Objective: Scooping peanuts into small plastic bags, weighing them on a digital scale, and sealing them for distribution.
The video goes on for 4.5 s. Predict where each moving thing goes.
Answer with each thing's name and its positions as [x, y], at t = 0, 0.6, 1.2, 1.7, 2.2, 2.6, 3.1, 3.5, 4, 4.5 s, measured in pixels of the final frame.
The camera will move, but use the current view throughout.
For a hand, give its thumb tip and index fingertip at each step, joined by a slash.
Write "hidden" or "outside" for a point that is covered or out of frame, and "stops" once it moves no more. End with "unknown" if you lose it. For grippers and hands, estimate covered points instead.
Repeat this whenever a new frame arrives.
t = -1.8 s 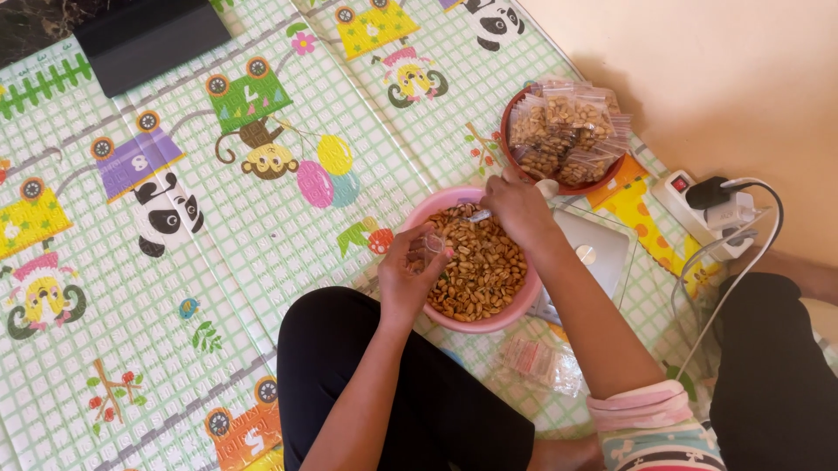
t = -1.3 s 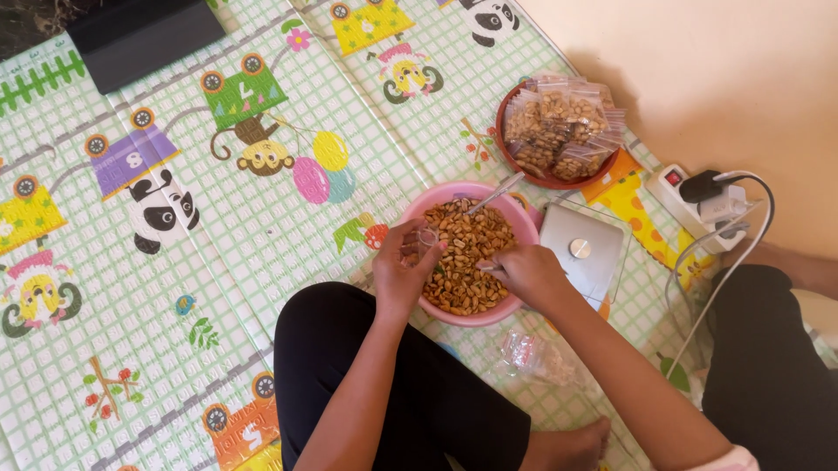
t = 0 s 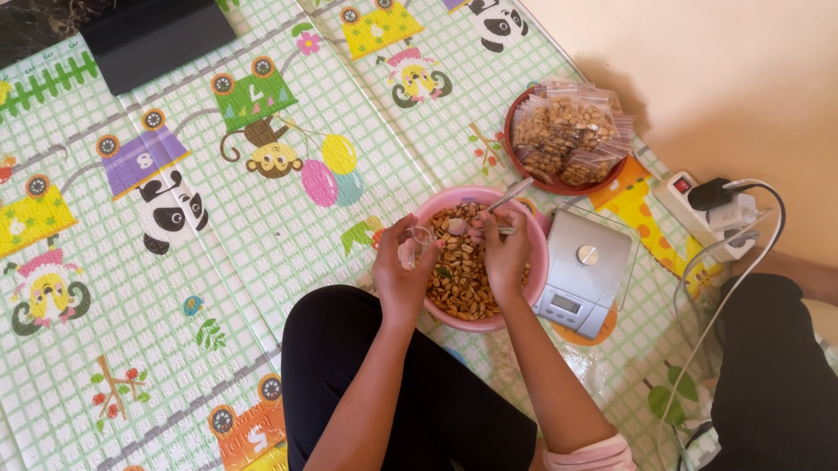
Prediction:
small metal spoon: [482, 229] [480, 228] [479, 228] [479, 219] [469, 226] [480, 227] [522, 242] [517, 259] [500, 262] [520, 253]
small clear plastic bag: [414, 246] [410, 247] [409, 247] [407, 247] [409, 246] [414, 248] [446, 258] [465, 271] [475, 274] [488, 268]
left hand: [438, 242]/[409, 217] [432, 240]/[403, 217] [432, 239]/[403, 217] [430, 238]/[401, 216] [430, 239]/[401, 216] [438, 244]/[408, 219] [470, 262]/[446, 227] [487, 279]/[472, 241] [494, 286]/[479, 245] [475, 265]/[464, 237]
right hand: [487, 213]/[496, 214] [490, 209]/[492, 215] [490, 211]/[488, 215] [480, 209]/[480, 214] [471, 206]/[467, 210] [504, 209]/[492, 211] [554, 218]/[540, 221] [521, 234]/[520, 239] [500, 253]/[504, 255] [529, 235]/[523, 241]

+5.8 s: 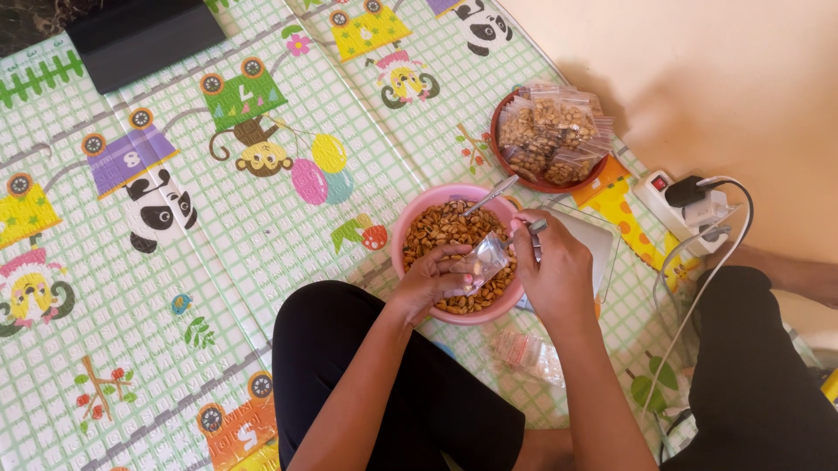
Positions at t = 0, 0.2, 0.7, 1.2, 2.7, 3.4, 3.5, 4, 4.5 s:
right hand: [517, 225]/[520, 218] [522, 223]/[524, 217] [523, 230]/[521, 227] [500, 236]/[503, 227] [516, 239]/[516, 232] [511, 241]/[513, 233] [521, 238]/[523, 230] [531, 237]/[531, 232] [525, 241]/[526, 235]

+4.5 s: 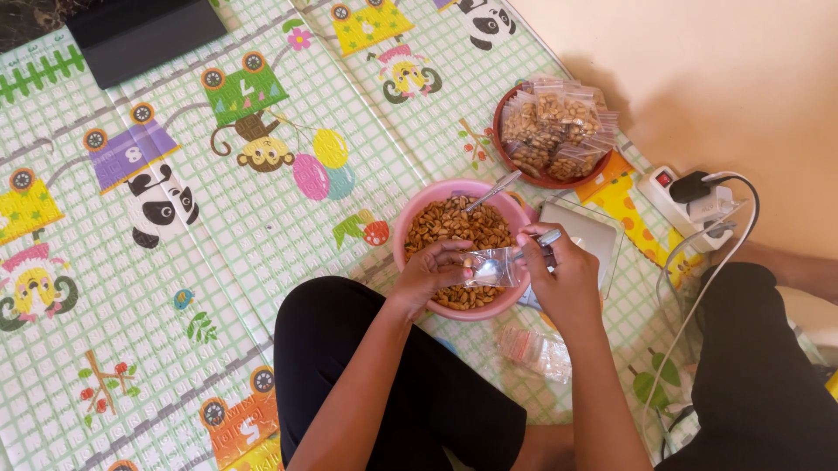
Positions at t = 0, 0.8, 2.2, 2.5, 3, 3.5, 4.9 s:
small metal spoon: [520, 253] [519, 252] [532, 255] [528, 257] [497, 275] [489, 273] [526, 269]
small clear plastic bag: [490, 268] [485, 261] [496, 266] [493, 266] [463, 292] [457, 288] [427, 249]
left hand: [471, 275]/[469, 244] [466, 262]/[467, 250] [470, 273]/[474, 261] [468, 272]/[474, 259] [455, 255]/[475, 268] [451, 248]/[483, 264] [394, 223]/[435, 219]
right hand: [525, 238]/[526, 232] [525, 241]/[529, 235] [551, 243]/[546, 240] [546, 243]/[540, 242] [508, 257]/[503, 251] [503, 260]/[501, 256] [541, 276]/[533, 269]

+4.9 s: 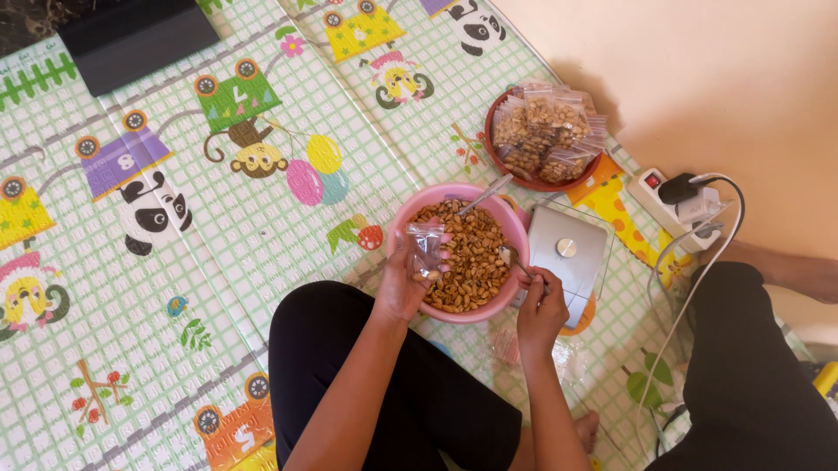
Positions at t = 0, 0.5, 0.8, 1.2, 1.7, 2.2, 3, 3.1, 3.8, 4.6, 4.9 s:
small metal spoon: [524, 271] [524, 275] [527, 275] [527, 271] [528, 270] [542, 258] [516, 252] [513, 251] [517, 260] [527, 264] [531, 275]
small clear plastic bag: [426, 251] [430, 253] [431, 253] [432, 253] [434, 253] [461, 278] [462, 283] [463, 282] [470, 287] [475, 280] [477, 284]
left hand: [392, 226]/[433, 221] [408, 230]/[438, 224] [409, 230]/[438, 225] [410, 231]/[436, 226] [419, 231]/[442, 229] [452, 247]/[470, 261] [464, 246]/[474, 264] [465, 243]/[476, 262] [472, 264]/[481, 263] [466, 281]/[477, 247] [465, 288]/[481, 250]
right hand: [538, 278]/[531, 270] [539, 280]/[530, 273] [545, 282]/[539, 273] [550, 280]/[543, 272] [553, 278]/[550, 268] [582, 250]/[587, 236] [546, 235]/[541, 220] [540, 234]/[533, 220] [541, 241]/[538, 223] [562, 247]/[558, 234] [564, 249]/[559, 238]

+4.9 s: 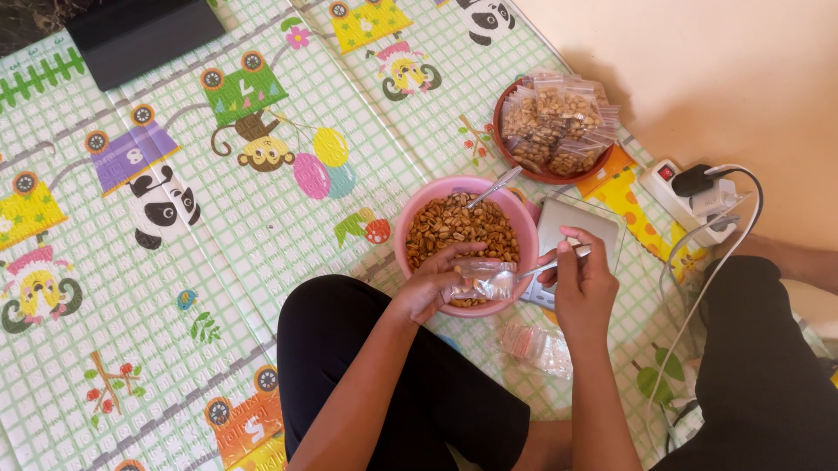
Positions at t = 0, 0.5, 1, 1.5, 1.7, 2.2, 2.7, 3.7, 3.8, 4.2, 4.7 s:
small metal spoon: [534, 271] [526, 264] [529, 261] [524, 269] [506, 282] [515, 290] [507, 290] [531, 269] stops
small clear plastic bag: [479, 280] [481, 276] [480, 272] [476, 286] [473, 304] [471, 315] [466, 312] [439, 262] stops
left hand: [467, 284]/[483, 245] [474, 288]/[478, 236] [477, 281]/[475, 230] [458, 246]/[493, 253] [465, 263]/[510, 267] [462, 278]/[508, 281] [464, 280]/[500, 288] [422, 232]/[449, 231] [420, 231]/[448, 231] [417, 230]/[444, 235] [415, 224]/[455, 228]
right hand: [568, 244]/[563, 233] [559, 246]/[554, 236] [559, 245]/[552, 235] [558, 248]/[550, 236] [538, 255]/[528, 239] [549, 260]/[539, 240] [529, 266]/[518, 242] [552, 273]/[549, 267] [555, 273]/[551, 267] [553, 276]/[550, 270] [560, 278]/[558, 273]

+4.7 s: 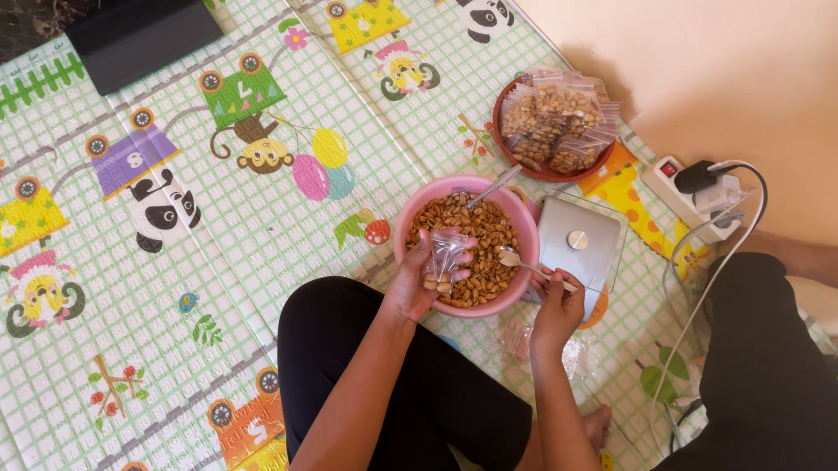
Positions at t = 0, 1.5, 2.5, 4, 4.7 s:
small clear plastic bag: [444, 260] [478, 287] [479, 289] [483, 272] [489, 285]
left hand: [416, 223]/[456, 226] [482, 287]/[496, 276] [482, 291]/[500, 269] [475, 279]/[473, 245] [480, 291]/[486, 255]
right hand: [564, 275]/[561, 271] [568, 271]/[563, 259] [574, 273]/[569, 262] [581, 273]/[575, 266] [571, 277]/[568, 266]

